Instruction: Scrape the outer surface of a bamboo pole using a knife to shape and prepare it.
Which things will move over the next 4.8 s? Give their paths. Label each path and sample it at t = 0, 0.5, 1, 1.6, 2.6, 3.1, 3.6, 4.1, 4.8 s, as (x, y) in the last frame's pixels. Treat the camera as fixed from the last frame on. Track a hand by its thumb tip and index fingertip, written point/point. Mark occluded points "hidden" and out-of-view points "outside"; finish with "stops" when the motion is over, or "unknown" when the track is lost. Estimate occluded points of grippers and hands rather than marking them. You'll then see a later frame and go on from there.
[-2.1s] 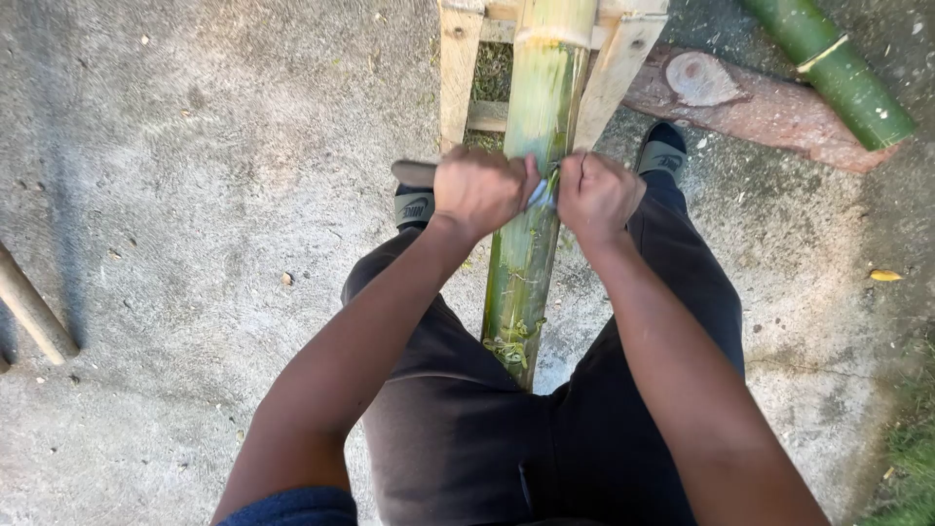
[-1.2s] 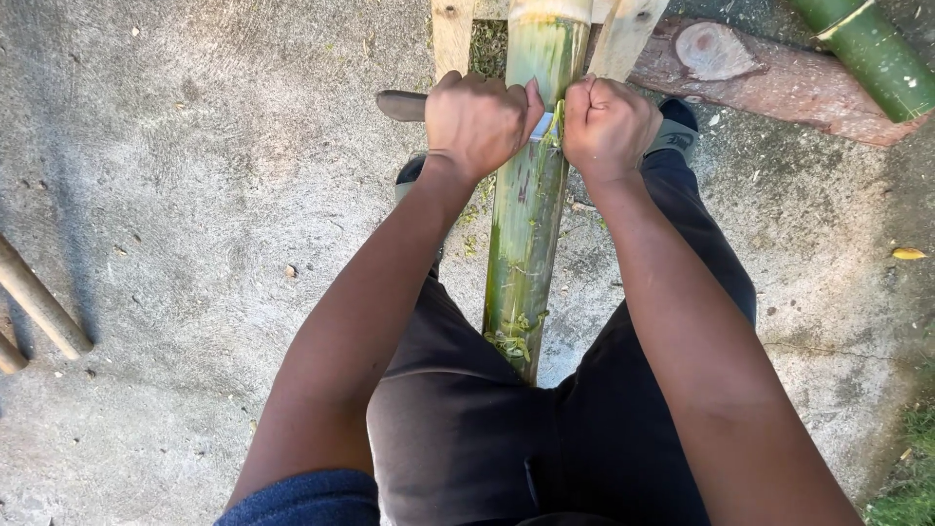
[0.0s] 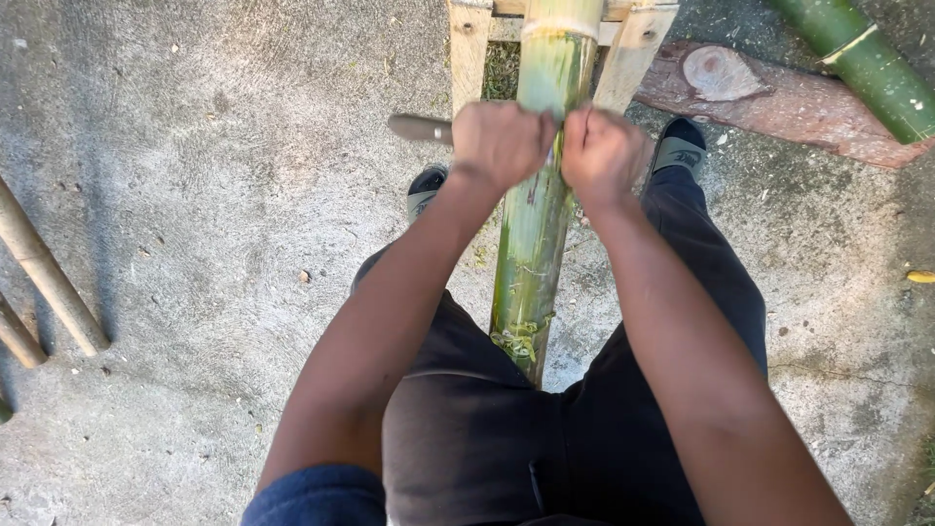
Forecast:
large knife with dark wooden handle: (523, 142) (523, 149) (513, 250) (524, 176) (543, 30) (558, 16) (543, 33) (542, 94) (533, 113)
left hand: (549, 114)/(516, 154) (549, 111)/(516, 157) (538, 224)/(509, 259) (548, 143)/(519, 183) unknown
right hand: (580, 101)/(584, 144) (580, 108)/(581, 145) (566, 218)/(570, 249) (575, 136)/(580, 173) outside/(610, 23) outside unknown

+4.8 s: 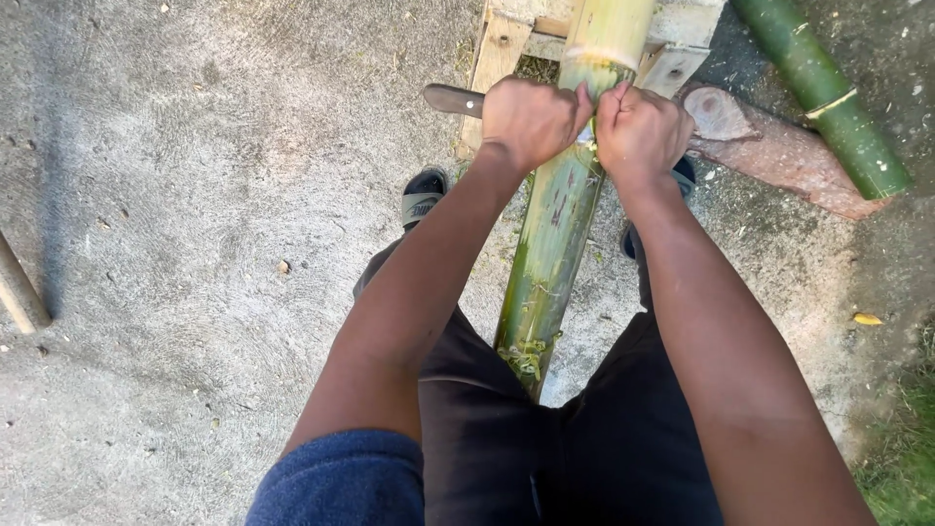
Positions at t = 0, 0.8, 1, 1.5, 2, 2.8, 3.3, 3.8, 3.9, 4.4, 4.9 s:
large knife with dark wooden handle: (561, 123) (568, 100) (559, 135) (561, 109) (535, 196) (521, 266) (525, 254) (535, 220) (537, 225) (531, 243) (520, 275)
left hand: (587, 93)/(549, 137) (592, 68)/(554, 112) (584, 108)/(547, 148) (583, 83)/(549, 119) (563, 169)/(531, 201) (544, 234)/(515, 258) (549, 228)/(521, 252) (561, 197)/(534, 221) (561, 197)/(534, 221) (556, 199)/(526, 228) (544, 243)/(515, 268)
right hand: (618, 85)/(613, 121) (628, 62)/(623, 105) (618, 96)/(616, 141) (621, 77)/(616, 120) (592, 160)/(595, 196) (573, 223)/(574, 249) (580, 223)/(582, 251) (590, 189)/(594, 214) (591, 189)/(593, 215) (585, 192)/(588, 225) (572, 240)/(573, 271)

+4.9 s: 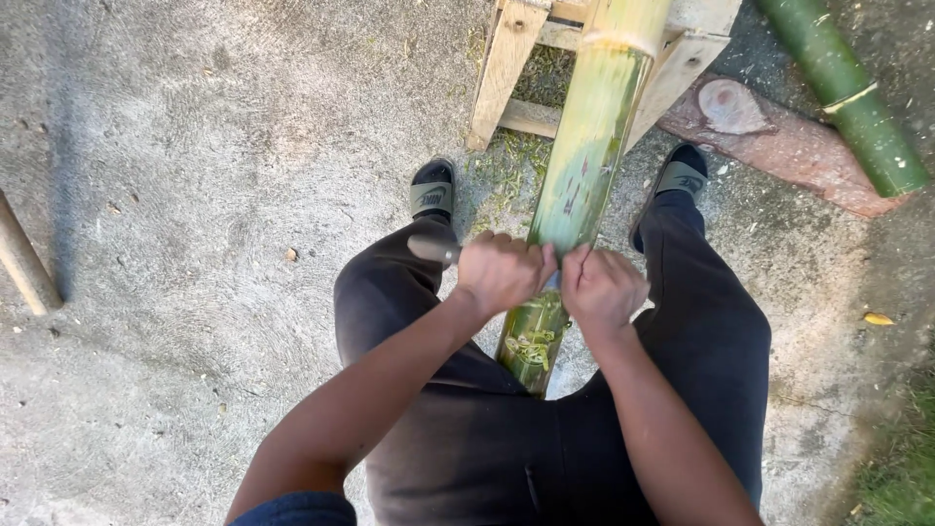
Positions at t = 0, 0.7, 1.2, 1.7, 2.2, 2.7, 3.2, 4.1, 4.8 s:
large knife with dark wooden handle: (529, 272) (550, 238) (597, 30) (598, 34) (589, 79) (587, 83) (587, 86) (604, 75) (608, 53)
left hand: (554, 240)/(523, 265) (583, 214)/(544, 240) outside/(598, 33) outside/(596, 37) (634, 38)/(589, 82) (633, 43)/(588, 83) (628, 45)/(587, 84) (638, 46)/(592, 82) (645, 36)/(603, 57)
right hand: (583, 237)/(584, 268) (603, 209)/(602, 246) (658, 6)/(660, 22) (653, 15)/(658, 33) (647, 54)/(641, 80) (637, 56)/(637, 87) (639, 61)/(635, 86) (657, 52)/(655, 78) unknown

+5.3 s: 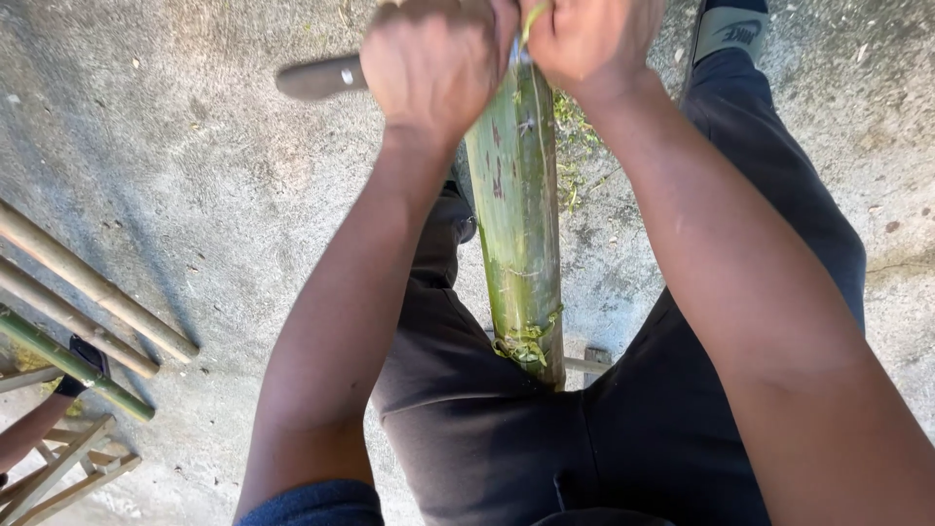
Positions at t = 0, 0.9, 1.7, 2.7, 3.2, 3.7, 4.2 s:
large knife with dark wooden handle: (473, 53) (488, 306) hidden (466, 85) (473, 265) (465, 169) (457, 55)
left hand: outside/(471, 53) (504, 274)/(486, 306) unknown

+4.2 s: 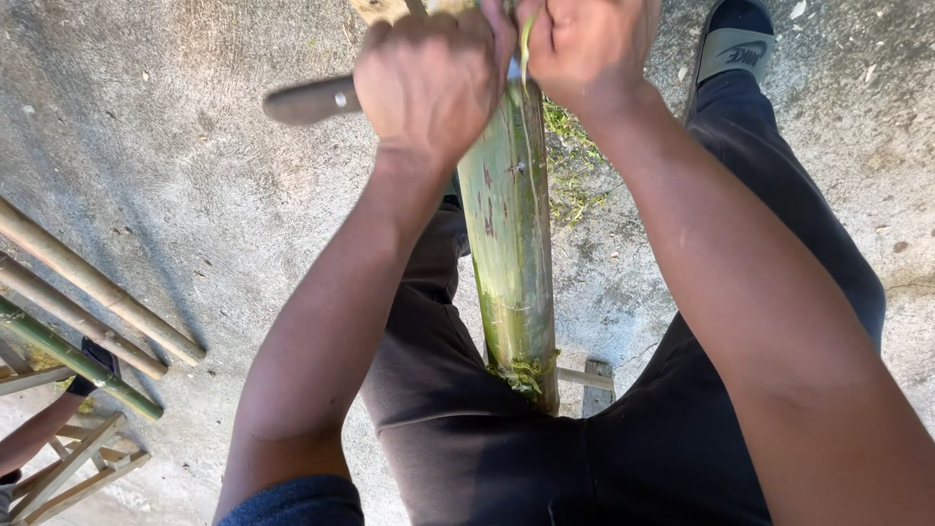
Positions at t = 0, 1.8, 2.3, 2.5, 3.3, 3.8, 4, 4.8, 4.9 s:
large knife with dark wooden handle: (467, 73) (470, 45) (479, 99) (478, 36) (481, 117) (479, 159) (483, 118) (481, 268) (479, 278)
left hand: (500, 5)/(470, 77) outside/(470, 48) (504, 29)/(471, 88) outside/(467, 65) (513, 53)/(480, 112) (511, 106)/(477, 158) (519, 65)/(482, 123) (502, 223)/(477, 261) (497, 232)/(473, 269)

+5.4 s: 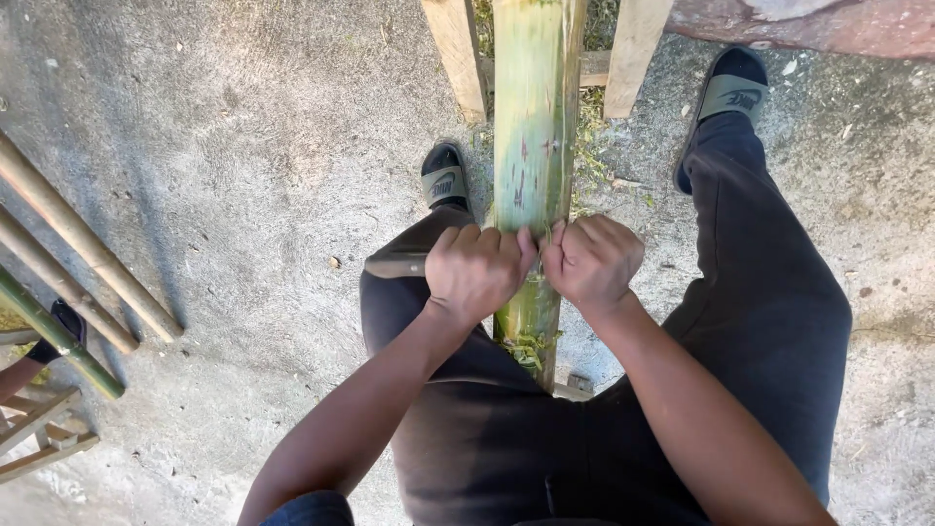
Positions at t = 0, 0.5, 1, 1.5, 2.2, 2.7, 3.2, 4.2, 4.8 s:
large knife with dark wooden handle: (505, 260) (507, 205) (503, 276) (501, 236) (509, 240) (509, 195) (514, 242) (423, 138) (403, 61)
left hand: (527, 222)/(501, 253) (534, 171)/(507, 205) (526, 237)/(501, 268) (529, 188)/(501, 222) (536, 195)/(508, 226) (535, 175)/(507, 209) (541, 203)/(512, 234) (349, 76)/(402, 105) (387, 64)/(432, 95)
right hand: (559, 210)/(568, 246) (567, 161)/(575, 192) (559, 226)/(567, 263) (564, 174)/(571, 208) (568, 185)/(572, 220) (566, 159)/(577, 196) (570, 191)/(575, 225) (625, 129)/(636, 144) (544, 96)/(584, 52)

